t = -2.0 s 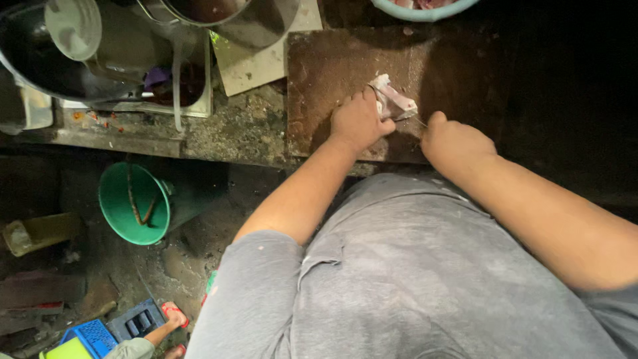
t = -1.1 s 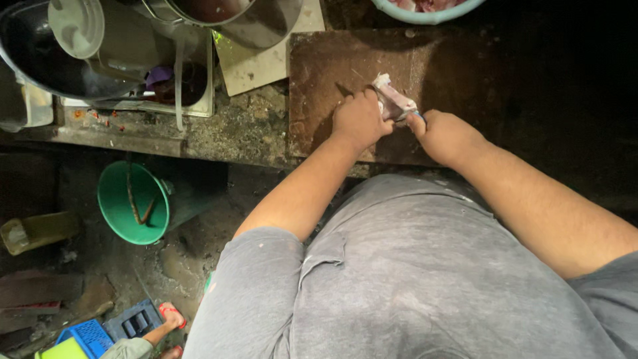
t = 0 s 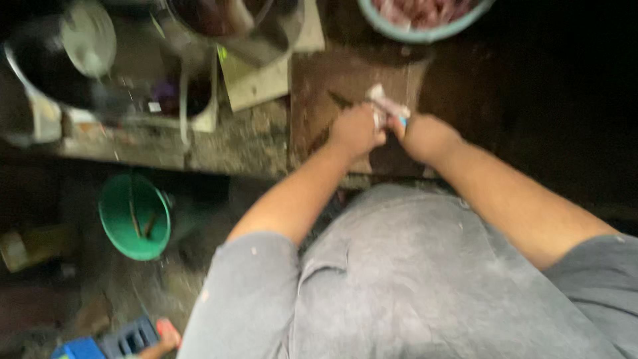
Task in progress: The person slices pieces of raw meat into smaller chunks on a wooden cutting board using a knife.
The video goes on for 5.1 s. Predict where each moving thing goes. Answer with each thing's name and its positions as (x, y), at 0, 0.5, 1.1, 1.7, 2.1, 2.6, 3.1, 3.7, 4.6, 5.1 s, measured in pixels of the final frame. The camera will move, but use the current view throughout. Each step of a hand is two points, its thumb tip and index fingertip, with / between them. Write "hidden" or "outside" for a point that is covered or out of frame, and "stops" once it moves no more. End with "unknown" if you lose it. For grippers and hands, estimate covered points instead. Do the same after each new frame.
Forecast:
knife with blue handle: (377, 108) (382, 109) (379, 109) (380, 111) (431, 141) (434, 144) (401, 130) (426, 148) (433, 126) (380, 129)
pale fatty chunk of raw meat: (383, 111) (383, 113) (382, 116) (382, 118) (380, 117) (385, 125) (373, 133) (358, 111) (358, 120) (363, 135)
pink slice of raw meat: hidden hidden hidden hidden (394, 103) (394, 103) (394, 103) (395, 106) (401, 113) (400, 114)
left hand: (380, 135)/(369, 115) (382, 133)/(365, 112) (381, 135)/(364, 112) (380, 136)/(365, 106) (382, 136)/(364, 99) (375, 136)/(393, 114) (365, 152)/(383, 132) (357, 123)/(358, 113) (359, 131)/(358, 117) (366, 143)/(366, 130)
right hand: (391, 119)/(404, 126) (398, 123)/(417, 137) (396, 122)/(417, 141) (397, 123)/(417, 143) (460, 165)/(481, 194) (462, 171)/(475, 181) (421, 146)/(432, 152) (452, 166)/(469, 170) (446, 156)/(459, 155) (406, 155)/(408, 136)

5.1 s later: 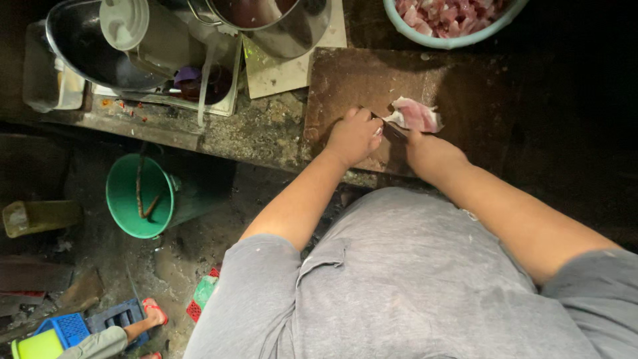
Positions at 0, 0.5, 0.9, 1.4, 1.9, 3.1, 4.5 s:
knife with blue handle: (393, 128) (433, 155) (444, 154) (446, 151) (455, 150) (411, 133) (438, 161)
pale fatty chunk of raw meat: (377, 131) (364, 107) (354, 89) stops
pink slice of raw meat: (415, 116) (415, 116) (410, 120) (404, 123) (408, 110) stops
left hand: (378, 139)/(380, 126) (374, 90)/(379, 76) (398, 127)/(399, 115) (393, 131)/(393, 127) (398, 124)/(391, 123) (392, 130)/(386, 126) (376, 121)/(376, 114)
right hand: (416, 154)/(419, 137) (455, 178)/(466, 174) (463, 174)/(477, 169) (461, 172)/(474, 169) (469, 171)/(481, 164) (428, 152)/(439, 154) (459, 183)/(471, 186)

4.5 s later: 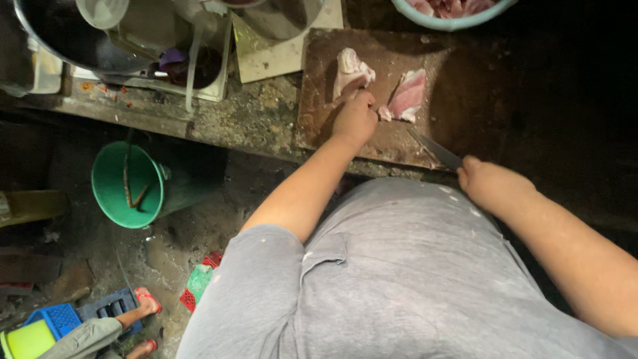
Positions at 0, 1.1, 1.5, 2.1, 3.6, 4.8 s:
knife with blue handle: (439, 152) (409, 130) (438, 151) (464, 143) (455, 115) (405, 89)
left hand: (374, 108)/(374, 99) (375, 110)/(367, 114) (378, 112)/(378, 102) (420, 98)/(426, 59) (407, 103)/(400, 86) (410, 115)/(408, 92)
right hand: (459, 175)/(471, 178) (435, 152)/(442, 153) (457, 171)/(465, 166) (472, 169)/(483, 164) (462, 139)/(472, 144) (422, 120)/(426, 119)

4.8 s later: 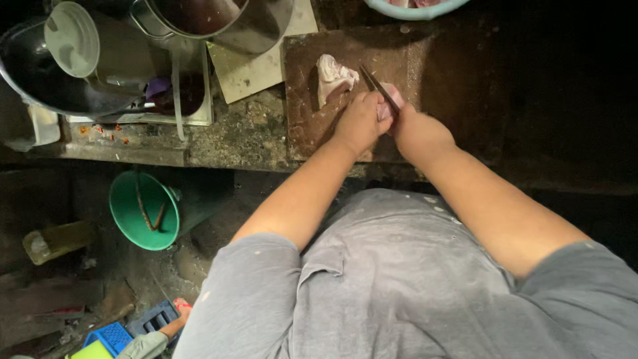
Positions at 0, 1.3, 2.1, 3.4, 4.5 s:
knife with blue handle: (382, 91) (460, 150) (407, 131) (416, 141) (395, 113)
pink slice of raw meat: (388, 102) (340, 86) stops
strip of raw meat with white fat tip: hidden (414, 113) (404, 97) stops
left hand: (390, 117)/(386, 93) (393, 99)/(412, 85) (383, 111)/(383, 105) (380, 115)/(383, 102) (388, 118)/(385, 113)
right hand: (403, 121)/(408, 119) (471, 177)/(481, 180) (426, 162)/(419, 128) (437, 171)/(429, 138) (412, 142)/(405, 106)

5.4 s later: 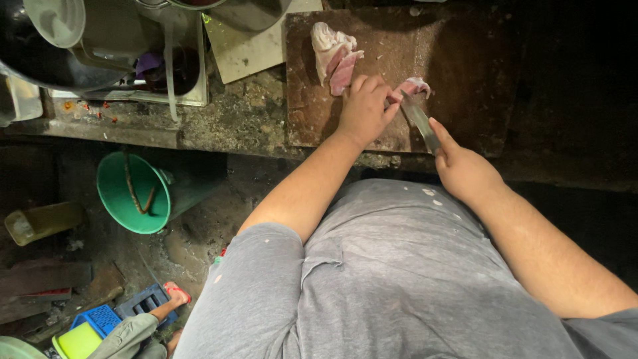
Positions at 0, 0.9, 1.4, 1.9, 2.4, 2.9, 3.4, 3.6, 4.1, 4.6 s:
knife with blue handle: (420, 122) (434, 128) (426, 122) (411, 106) (431, 133) (422, 114) (433, 129) stops
left hand: (395, 108)/(390, 99) (400, 105)/(394, 91) (398, 106)/(394, 94) (397, 105)/(396, 98) (403, 99)/(395, 84) (402, 101)/(400, 93) (385, 94)/(389, 82) (379, 91)/(384, 73) (384, 108)/(373, 78) (417, 99)/(423, 98)
right hand: (439, 156)/(435, 118) (447, 161)/(444, 123) (441, 154)/(439, 116) (423, 129)/(420, 93) (448, 166)/(444, 129) (438, 144)/(433, 107) (458, 164)/(448, 121) (457, 164)/(449, 127) stops

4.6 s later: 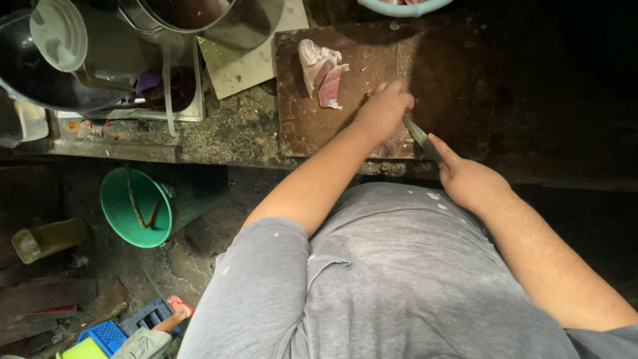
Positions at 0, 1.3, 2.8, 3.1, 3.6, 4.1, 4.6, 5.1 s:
knife with blue handle: (421, 138) (420, 139) (419, 128) (400, 132) (368, 103) (402, 143) (413, 123) (391, 120)
pink slice of raw meat: (331, 86) (331, 86) (386, 102) (389, 100) (387, 94) (400, 110) (383, 89) (383, 88)
left hand: (402, 107)/(408, 106) (351, 5)/outside (369, 113)/(368, 104) (370, 115)/(367, 112) (367, 114)/(365, 111) (357, 112)/(361, 101) (377, 106)/(371, 93) (366, 105)/(364, 100)
right hand: (442, 168)/(432, 134) (441, 167)/(431, 132) (436, 162)/(431, 127) (419, 159)/(410, 126) (395, 136)/(379, 102) (425, 169)/(413, 136) (430, 158)/(426, 121) (412, 151)/(402, 116)

